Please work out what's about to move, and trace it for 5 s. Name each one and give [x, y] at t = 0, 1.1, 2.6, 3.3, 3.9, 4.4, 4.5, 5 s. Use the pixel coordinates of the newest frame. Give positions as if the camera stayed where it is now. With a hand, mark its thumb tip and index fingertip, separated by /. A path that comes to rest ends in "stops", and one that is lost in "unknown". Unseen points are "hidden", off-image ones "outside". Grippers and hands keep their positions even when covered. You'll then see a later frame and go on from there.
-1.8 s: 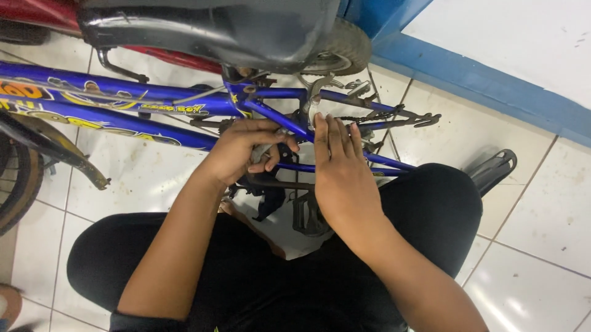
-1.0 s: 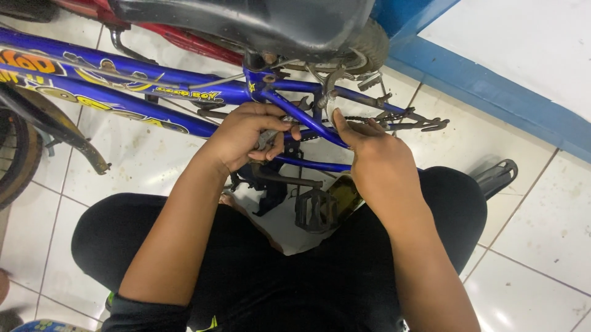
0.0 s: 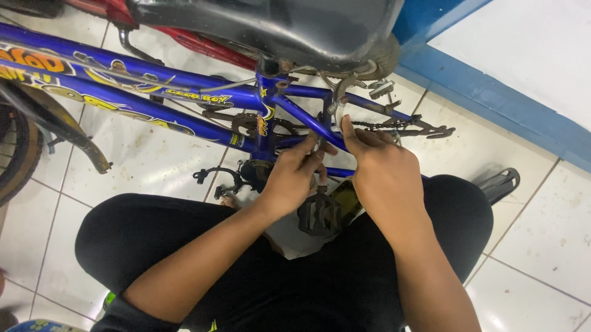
small metal wrench: [315, 149] hidden hidden hidden hidden [306, 129] [309, 131] [314, 128]
left hand: [318, 153]/[321, 131] [337, 145]/[339, 132] [349, 117]/[347, 124] [350, 115]/[346, 130] [322, 130]/[330, 136] [318, 120]/[315, 134] stops
right hand: [368, 151]/[340, 125] [373, 153]/[346, 130] [367, 160]/[343, 141] [365, 153]/[345, 135] [346, 147]/[344, 129] [369, 130]/[364, 102] [371, 132]/[372, 102] [359, 146]/[353, 143]

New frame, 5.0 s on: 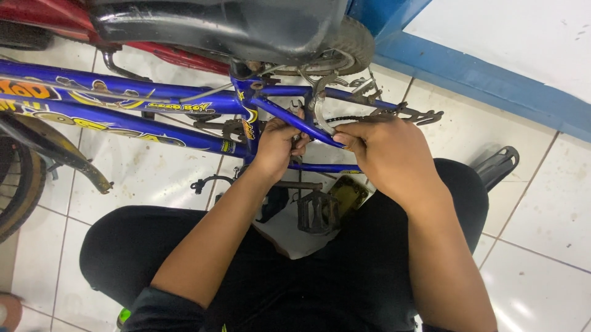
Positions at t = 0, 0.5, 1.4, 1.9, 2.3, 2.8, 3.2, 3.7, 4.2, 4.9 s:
small metal wrench: [297, 124] [297, 128] [296, 127] [296, 127] [295, 126] [296, 126] [296, 127] [296, 129] [296, 151] [276, 152]
left hand: [305, 115]/[300, 134] [305, 117]/[295, 132] [304, 116]/[298, 133] [300, 114]/[297, 133] [300, 112]/[302, 130] [303, 114]/[306, 129] [307, 119]/[306, 132] [299, 123]/[301, 132] [304, 122]/[309, 132] [291, 128]/[304, 132]
right hand: [340, 136]/[336, 135] [369, 161]/[359, 111] [319, 144]/[328, 111] [327, 129]/[342, 90] [301, 110]/[319, 78] [304, 109]/[313, 88] [310, 108]/[315, 90] [313, 106]/[321, 90] [329, 110]/[327, 94] [334, 115]/[328, 103]

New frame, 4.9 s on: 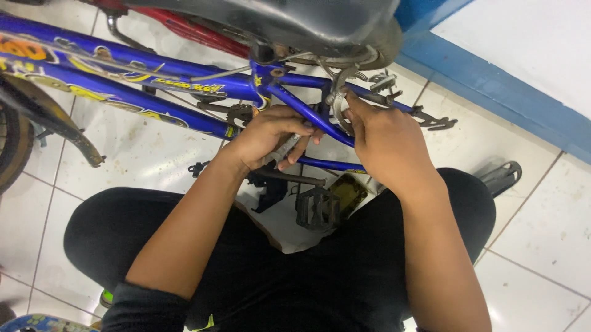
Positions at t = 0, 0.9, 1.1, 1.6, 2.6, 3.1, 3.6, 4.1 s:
blue children's bicycle: [261, 89] [263, 88] [262, 87] [261, 89] [262, 85] [263, 86] [268, 88] [276, 90]
small metal wrench: [288, 146] [307, 158] [308, 156] [307, 157] [319, 152] [317, 147] [314, 143] [312, 140]
left hand: [307, 122]/[319, 128] [320, 131]/[326, 132] [319, 131]/[326, 136] [320, 131]/[328, 143] [325, 125]/[332, 143] [329, 122]/[334, 106] [319, 125]/[330, 131] [329, 133]/[336, 155]
right hand: [355, 115]/[349, 100] [340, 119]/[340, 112] [341, 125]/[340, 113] [331, 123]/[348, 82] [334, 119]/[344, 77] [335, 118]/[362, 72] [334, 128]/[353, 88] [376, 148]/[393, 98]

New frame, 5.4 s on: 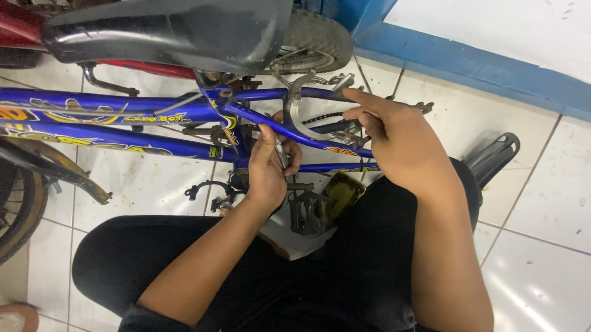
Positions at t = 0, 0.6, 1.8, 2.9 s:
left hand: [264, 125]/[290, 115] [266, 126]/[290, 128] [265, 128]/[289, 141] [66, 99]/[95, 103]
right hand: [369, 119]/[348, 92] [344, 119]/[342, 95] [386, 90]/[381, 71] [320, 156]/[333, 121]

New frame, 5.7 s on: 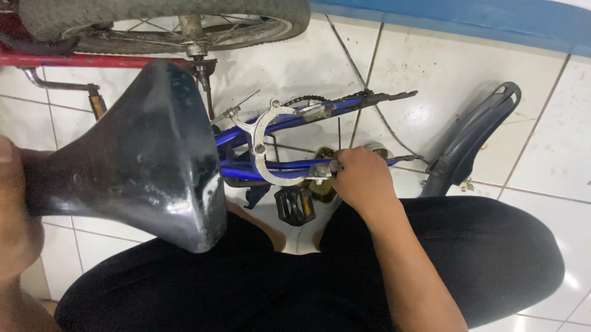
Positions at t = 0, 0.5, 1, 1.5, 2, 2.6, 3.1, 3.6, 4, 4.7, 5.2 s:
blue children's bicycle: [208, 157] [205, 168] [205, 171] [205, 154] [176, 125] [172, 109] [177, 97] [159, 103] [157, 106] [157, 106] [165, 108]
small metal wrench: hidden hidden hidden outside outside outside outside [184, 147] [228, 127] [278, 92] [225, 112]
left hand: [32, 173]/[13, 144] [14, 185]/[63, 178] [32, 211]/[62, 192] outside/[14, 142] outside outside outside [182, 160]/[171, 141] [220, 146]/[224, 138] [109, 80]/[116, 74] [142, 79]/[159, 75]
right hand: [340, 177]/[347, 178] [337, 189]/[316, 134] [346, 178]/[303, 141] [332, 180]/[295, 162] [306, 171]/[297, 152] [305, 152]/[294, 120] [311, 144]/[298, 98] [263, 135]/[292, 93] [223, 142]/[223, 134] [267, 97]/[249, 111] [205, 118]/[224, 114]

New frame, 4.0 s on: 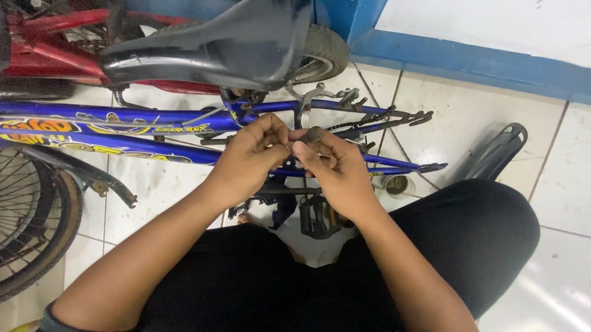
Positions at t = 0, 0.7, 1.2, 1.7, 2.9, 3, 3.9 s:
blue children's bicycle: [235, 120] [235, 120] [238, 125] [221, 125] [199, 134] [200, 132] [247, 126]
small metal wrench: [297, 136] [340, 112] [297, 124] [227, 138] [158, 138] [159, 137] [285, 142]
left hand: [287, 152]/[292, 145] [207, 100]/[210, 97] [225, 102]/[233, 101] [213, 123]/[219, 109] [151, 133]/[152, 126] [151, 134]/[153, 125] [243, 101]/[251, 98]
right hand: [297, 145]/[291, 143] [333, 113]/[313, 126] [285, 127]/[293, 127] [215, 138]/[225, 145] [156, 147]/[153, 138] [157, 148]/[153, 137] [275, 141]/[285, 142]

